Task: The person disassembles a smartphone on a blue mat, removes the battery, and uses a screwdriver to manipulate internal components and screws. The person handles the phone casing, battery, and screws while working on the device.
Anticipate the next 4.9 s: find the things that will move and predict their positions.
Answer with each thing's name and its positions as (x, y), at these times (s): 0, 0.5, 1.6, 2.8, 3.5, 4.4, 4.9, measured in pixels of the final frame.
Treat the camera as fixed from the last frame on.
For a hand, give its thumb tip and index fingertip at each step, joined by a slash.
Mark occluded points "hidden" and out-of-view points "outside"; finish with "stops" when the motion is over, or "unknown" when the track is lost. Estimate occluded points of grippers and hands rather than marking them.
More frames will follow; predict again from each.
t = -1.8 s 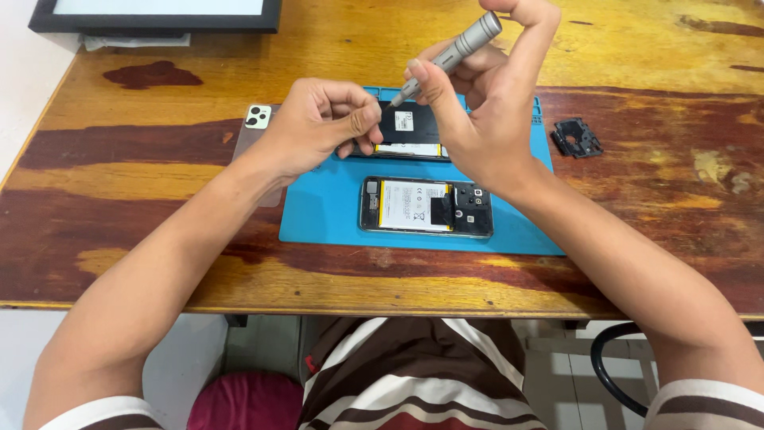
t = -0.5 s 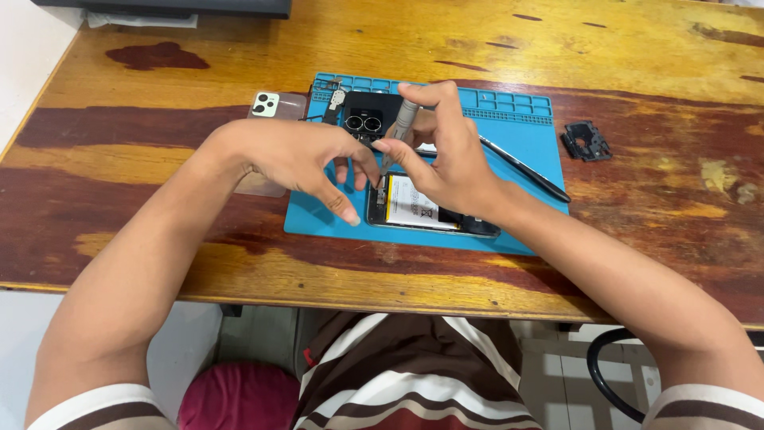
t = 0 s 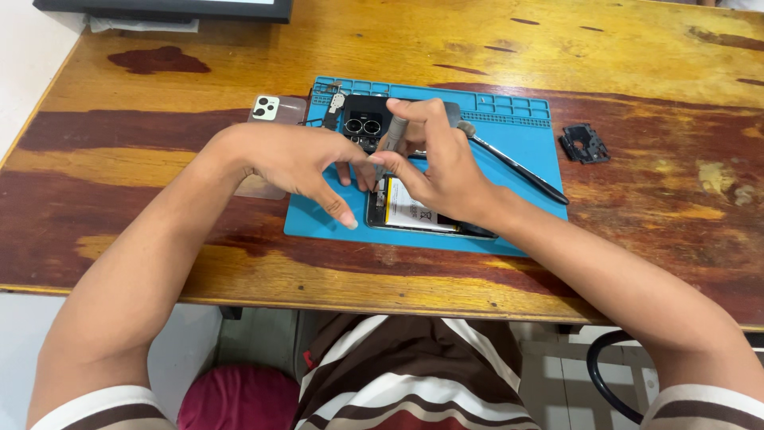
grey precision screwdriver: (393, 141) (381, 156) (382, 149) (382, 157) (376, 144) (377, 148) (375, 156)
left hand: (349, 230)/(365, 189) (348, 224)/(362, 189) (362, 231)/(364, 167) (371, 224)/(362, 176) (370, 224)/(360, 182) (370, 224)/(354, 182) (375, 230)/(364, 188)
right hand: (378, 157)/(396, 105) (373, 175)/(372, 126) (378, 169)/(374, 124) (393, 148)/(392, 137) (381, 157)/(382, 119) (376, 160)/(391, 132) (364, 172)/(387, 139)

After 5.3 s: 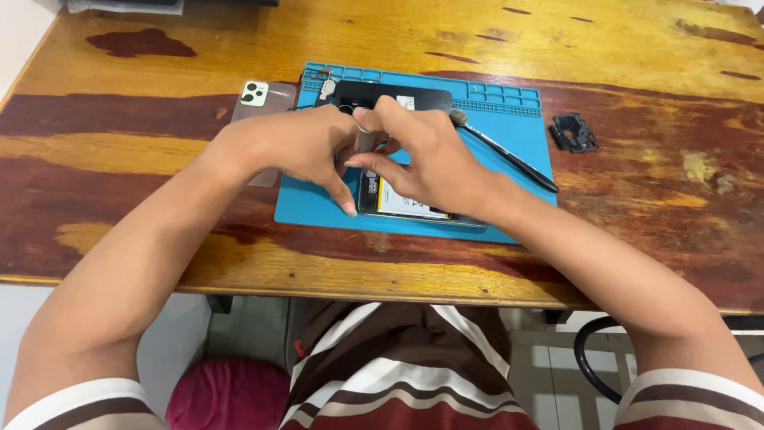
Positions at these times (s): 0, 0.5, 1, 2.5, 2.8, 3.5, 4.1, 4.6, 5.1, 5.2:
grey precision screwdriver: (365, 142) (366, 154) (386, 147) (416, 192) (417, 193) (420, 189) stops
left hand: (345, 214)/(328, 175) (362, 224)/(368, 159) (375, 229)/(377, 165) (318, 160)/(323, 142) (296, 153)/(309, 118) (311, 144)/(312, 138) (306, 144)/(303, 140) (296, 154)/(289, 142) (299, 148)/(290, 144) (304, 140)/(285, 145)
right hand: (354, 166)/(362, 123) (350, 170)/(365, 135) (382, 162)/(388, 134) (403, 163)/(396, 136) (406, 159)/(393, 130) (407, 164)/(388, 136) (407, 163)/(390, 130) stops

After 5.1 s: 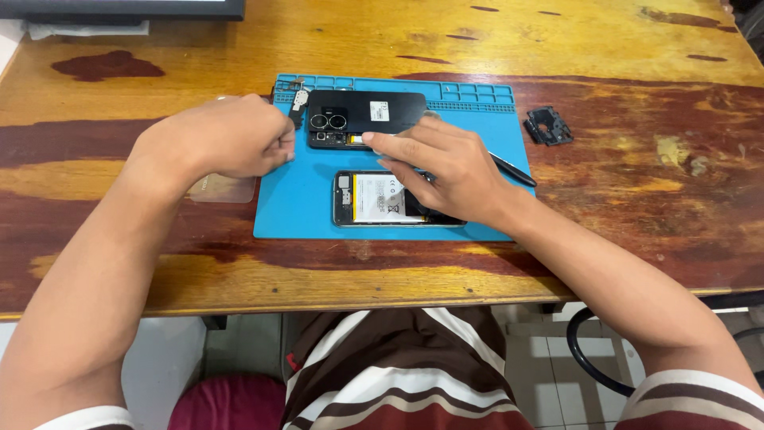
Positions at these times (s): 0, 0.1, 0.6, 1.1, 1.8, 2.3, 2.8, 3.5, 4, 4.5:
grey precision screwdriver: (402, 191) (402, 190) (399, 189) (410, 189) (408, 160) (420, 136) (422, 138) (426, 139) (425, 140) (420, 146)
tiny screw: hidden hidden hidden hidden hidden hidden (358, 138) (374, 139) stops
left hand: (281, 157)/(271, 154) (285, 149)/(266, 155) (305, 151)/(308, 152) (305, 155)/(307, 156) (311, 182)/(312, 168) (331, 146)/(331, 143) (346, 130)/(345, 139) (373, 130)/(369, 152) stops
right hand: (389, 164)/(368, 135) (388, 163)/(367, 134) (390, 163)/(368, 132) (390, 161)/(375, 128) (391, 158)/(378, 128) (405, 133)/(410, 107) (417, 144)/(450, 114) (424, 145)/(466, 125) (423, 145)/(464, 123) (410, 154)/(448, 130)

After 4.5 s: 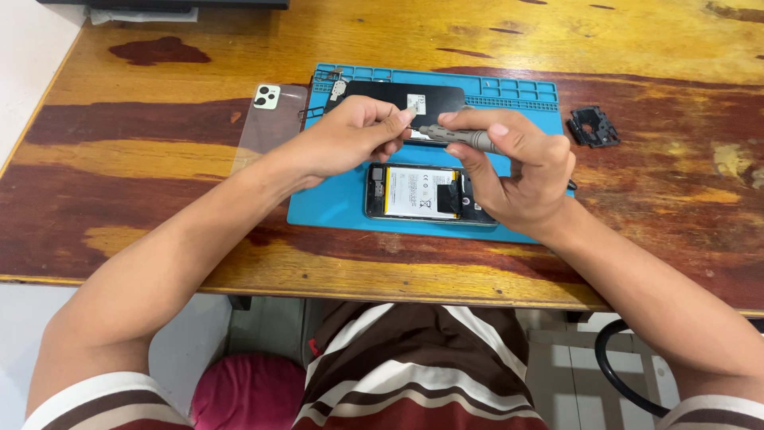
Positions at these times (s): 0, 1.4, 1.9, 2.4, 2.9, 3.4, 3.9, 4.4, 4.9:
grey precision screwdriver: (463, 137) (410, 158) (404, 162) (387, 175) (378, 187) (383, 167) (378, 180) (392, 168) (500, 39)
tiny screw: (412, 128) (381, 197) (382, 199) hidden hidden hidden hidden hidden hidden
left hand: (411, 114)/(407, 146) (354, 235)/(377, 203) (356, 236)/(375, 201) (356, 171)/(368, 163) (334, 125)/(338, 116) (337, 156)/(345, 144) (344, 153)/(346, 148) (374, 149)/(359, 142) (390, 164)/(389, 160)
right hand: (451, 146)/(496, 122) (405, 169)/(433, 134) (399, 170)/(424, 139) (396, 187)/(395, 158) (371, 197)/(387, 186) (379, 195)/(391, 150) (378, 196)/(381, 170) (380, 187)/(402, 142) (484, 51)/(516, 11)

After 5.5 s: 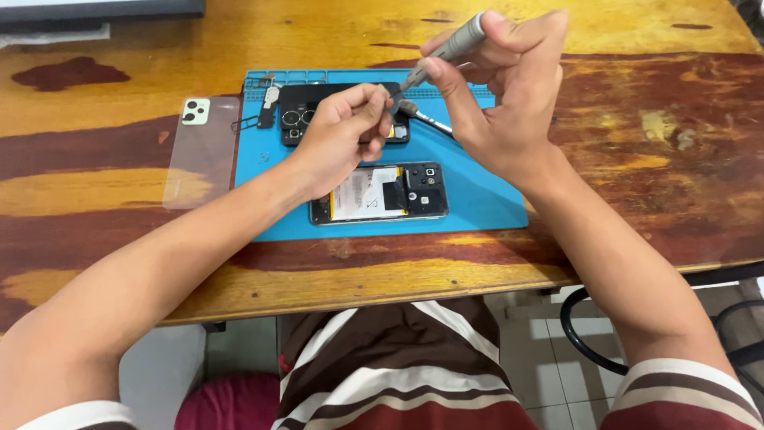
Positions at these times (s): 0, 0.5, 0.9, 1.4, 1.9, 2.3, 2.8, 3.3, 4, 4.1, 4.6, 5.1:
grey precision screwdriver: (444, 53) (435, 64) (438, 61) (440, 81) (447, 104) (443, 111) (445, 127) (446, 128) (443, 122) (447, 122) (442, 118) (439, 116)
tiny screw: (390, 99) (392, 102) (396, 104) (432, 151) (440, 160) (437, 161) (437, 163) (439, 164) hidden hidden hidden hidden
left hand: (383, 94)/(391, 110) (385, 95)/(392, 115) (390, 102)/(397, 118) (414, 165)/(430, 153) (414, 182)/(432, 164) (412, 182)/(429, 165) (413, 183)/(431, 165) (412, 182)/(429, 166) (291, 114)/(298, 100) (264, 140)/(272, 128) (253, 162)/(257, 151) (257, 160)/(253, 159)
right hand: (433, 57)/(490, 30) (425, 68)/(472, 38) (426, 62)/(473, 34) (429, 92)/(455, 53) (439, 111)/(465, 80) (435, 121)/(457, 90) (448, 112)/(470, 95) (449, 116)/(470, 101) (445, 139)/(466, 101) (444, 134)/(466, 99) (439, 130)/(461, 95) (434, 130)/(451, 93)

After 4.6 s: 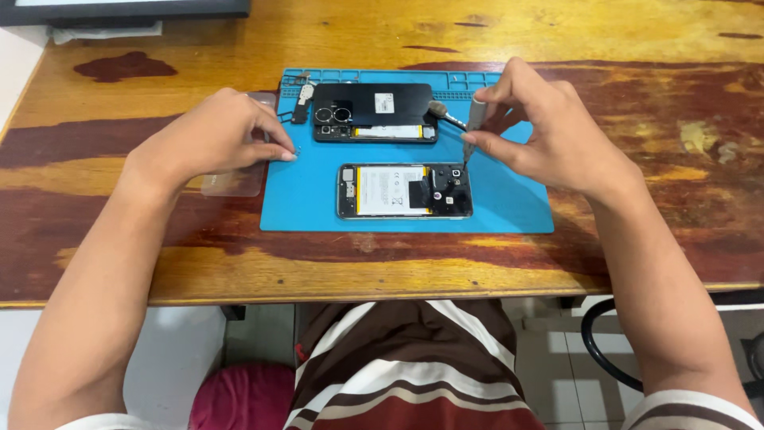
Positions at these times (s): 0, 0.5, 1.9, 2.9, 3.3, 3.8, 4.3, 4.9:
grey precision screwdriver: (474, 123) (471, 121) (507, 81) (483, 116) (484, 115) (473, 125) (471, 131) (476, 123)
left hand: (287, 160)/(292, 149) (291, 158)/(286, 156) (406, 133)/(397, 137) (427, 158)/(419, 153) stops
right hand: (471, 135)/(495, 101) (466, 135)/(485, 99) (491, 89)/(541, 56) (464, 127)/(503, 91) (475, 128)/(507, 95) (468, 155)/(492, 114) (473, 146)/(494, 113) (452, 148)/(488, 108)

